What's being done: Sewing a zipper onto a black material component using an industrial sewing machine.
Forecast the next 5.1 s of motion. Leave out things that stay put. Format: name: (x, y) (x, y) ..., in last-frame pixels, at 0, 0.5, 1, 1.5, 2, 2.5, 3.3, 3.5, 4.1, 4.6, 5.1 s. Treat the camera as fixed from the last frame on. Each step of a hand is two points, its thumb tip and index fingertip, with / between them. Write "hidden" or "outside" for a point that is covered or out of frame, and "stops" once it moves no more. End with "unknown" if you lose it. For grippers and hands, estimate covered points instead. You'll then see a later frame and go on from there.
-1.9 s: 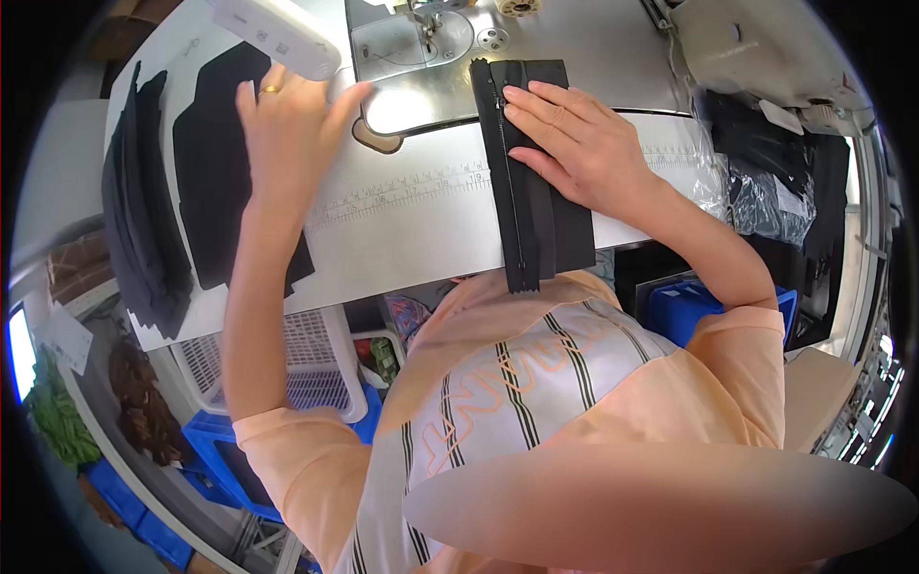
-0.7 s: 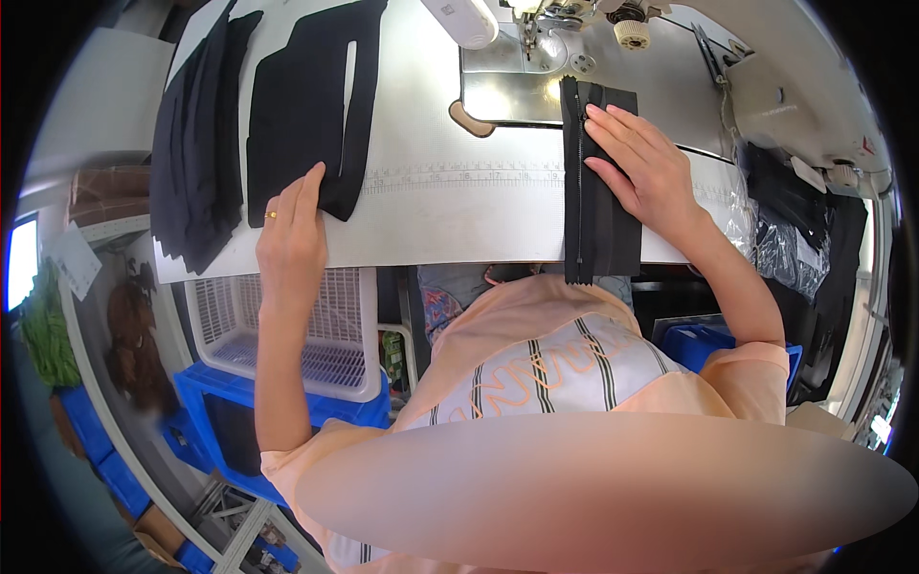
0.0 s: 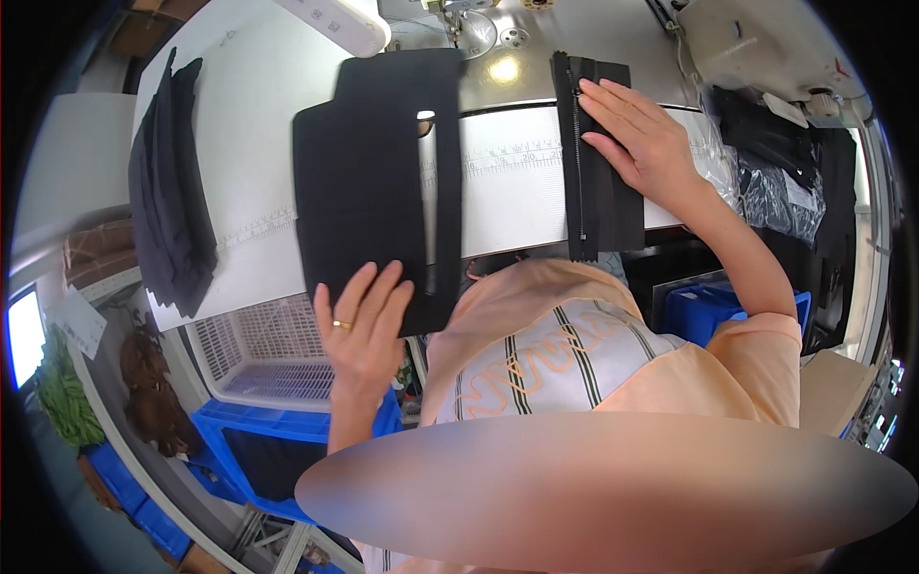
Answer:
black fabric panel with slit: (376, 184) (423, 172) (442, 156) (443, 151) (445, 157) (449, 173) (449, 176) (448, 176) (447, 173) (447, 171) (455, 177)
black zipper with fabric strip: (596, 158) (603, 160) (581, 164) (557, 170) (543, 172) stops
left hand: (380, 312)/(401, 281) (447, 283)/(449, 248) (476, 249)/(486, 215) (457, 271)/(470, 224) (468, 281)/(497, 239) (479, 276)/(496, 251) (475, 286)/(500, 249) (484, 284)/(495, 251) (501, 301)/(501, 249) (471, 250)/(483, 234) (473, 121)/(472, 91)

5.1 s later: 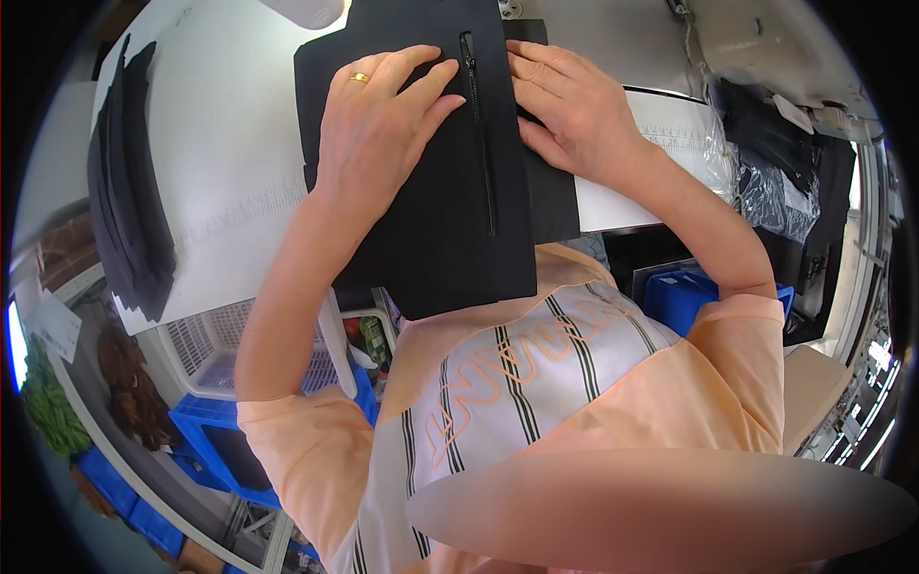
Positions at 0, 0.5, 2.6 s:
black fabric panel with slit: (428, 161) (432, 154) (418, 121)
black zipper with fabric strip: (534, 161) (531, 164) (516, 99)
left hand: (451, 98)/(451, 64) (453, 99)/(458, 62) (450, 65)/(439, 17)
right hand: (513, 116)/(505, 84) (512, 121)/(495, 78) (502, 100)/(480, 39)

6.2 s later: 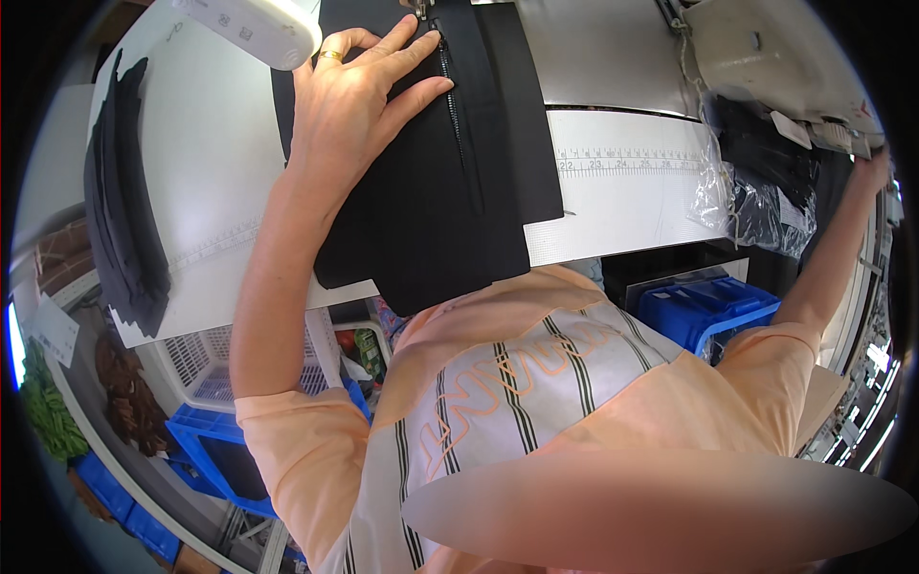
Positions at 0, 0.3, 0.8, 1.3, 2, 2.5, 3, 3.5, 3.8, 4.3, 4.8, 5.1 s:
black fabric panel with slit: (416, 151) (420, 141) (422, 145) (420, 142) (425, 148) (422, 143) (422, 133) (418, 135) (416, 136) (415, 139) (414, 132) (400, 111)
black zipper with fabric strip: (510, 122) (517, 122) (521, 121) (523, 124) (525, 124) (523, 119) (520, 112) (519, 112) (519, 112) (517, 114) (519, 107) (512, 100)
left hand: (441, 86)/(427, 41) (452, 81)/(441, 36) (453, 80)/(444, 32) (445, 79)/(436, 48) (462, 110)/(453, 55) (458, 104)/(446, 51) (456, 90)/(443, 38) (455, 88)/(447, 41) (456, 87)/(448, 42) (456, 89)/(444, 45) (453, 83)/(443, 38) (459, 248)/(458, 146)

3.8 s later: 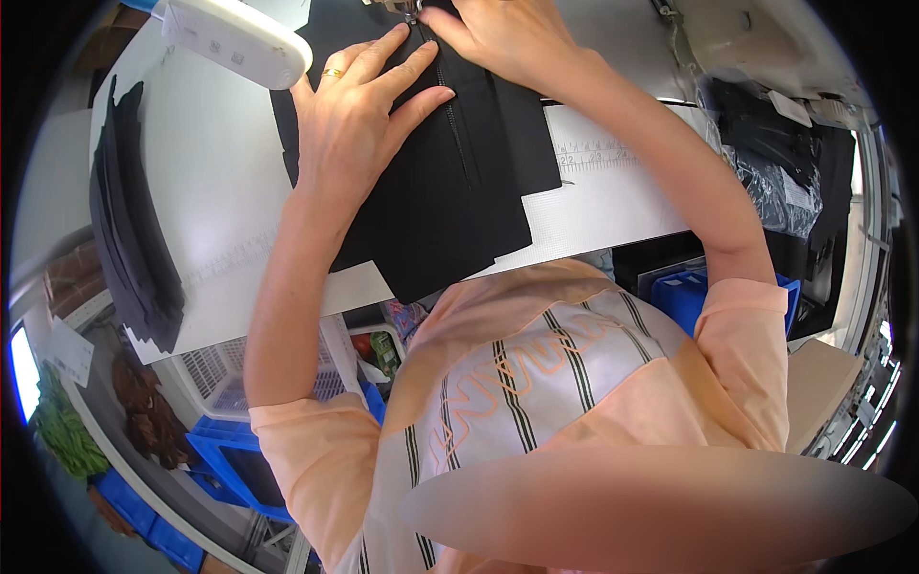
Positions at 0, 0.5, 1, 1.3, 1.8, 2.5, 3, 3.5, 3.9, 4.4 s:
black fabric panel with slit: (408, 149) (407, 152) (405, 146) (390, 126) (381, 104) (372, 116) (393, 133) stops
black zipper with fabric strip: (505, 112) (504, 114) (505, 107) (500, 100) (491, 124) (489, 127) (506, 110) stops
left hand: (441, 95)/(426, 51) (440, 97)/(423, 56) (437, 91)/(420, 49) (468, 254)/(453, 153) (418, 155)/(403, 144) (417, 154)/(403, 147) (430, 238)/(452, 193) (431, 253)/(447, 206) (446, 249)/(458, 209) (447, 249)/(459, 207)
right hand: (429, 7)/outside (482, 48)/(437, 16) (495, 47)/(455, 13) (539, 226)/(507, 207) (497, 212)/(483, 200) (489, 202)/(474, 190) (488, 270)/(485, 237) stops

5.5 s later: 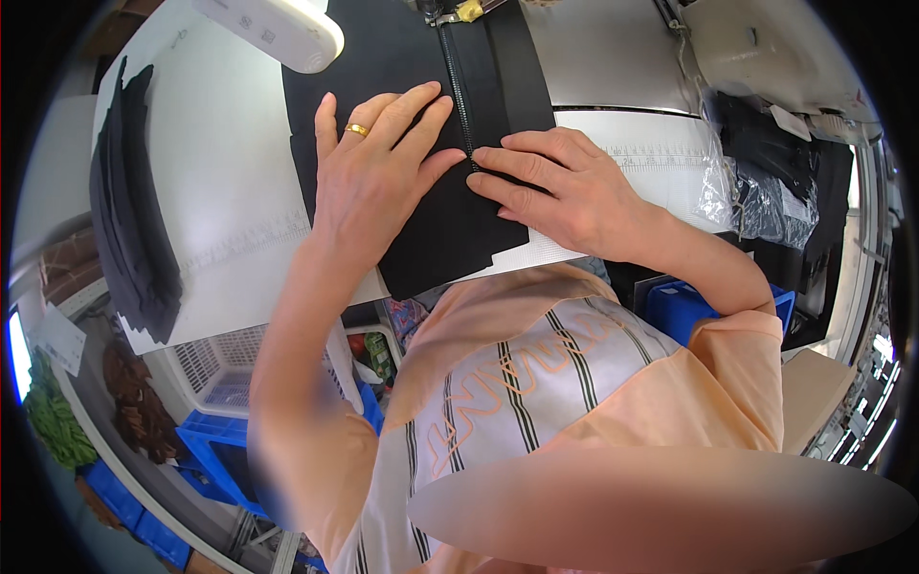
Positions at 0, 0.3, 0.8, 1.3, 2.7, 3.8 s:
black fabric panel with slit: (416, 115) (419, 114) (413, 72) (404, 37) (377, 12) (586, 2)
black zipper with fabric strip: (510, 86) (512, 82) (503, 53) (492, 31) (498, 8) (566, 55)
left hand: (450, 153)/(440, 103) (449, 151)/(441, 94) (443, 118)/(435, 65) (431, 78)/(431, 50) (448, 81)/(435, 42) (403, 70)/(423, 41)
right hand: (511, 210)/(483, 182) (512, 202)/(484, 176) (502, 168)/(475, 139) (490, 116)/(458, 82) (475, 70)/(462, 36) unknown

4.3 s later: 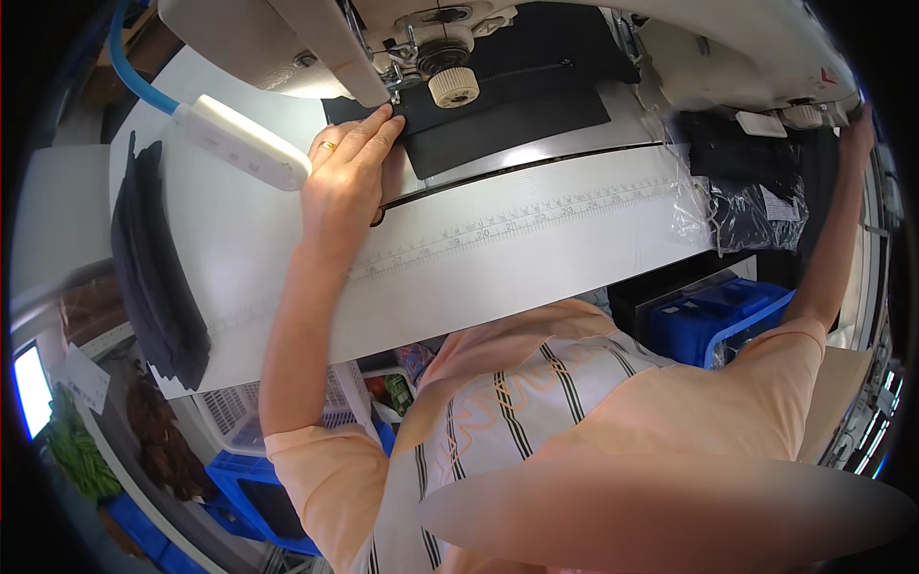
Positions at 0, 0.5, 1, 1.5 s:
black fabric panel with slit: (510, 46) (507, 52) (481, 143) (480, 111)
black zipper with fabric strip: (500, 115) (500, 114) (503, 214) (510, 190)
left hand: (376, 144)/(396, 117) (382, 137)/(394, 114) (409, 246)/(414, 214) (408, 163)/(397, 181)

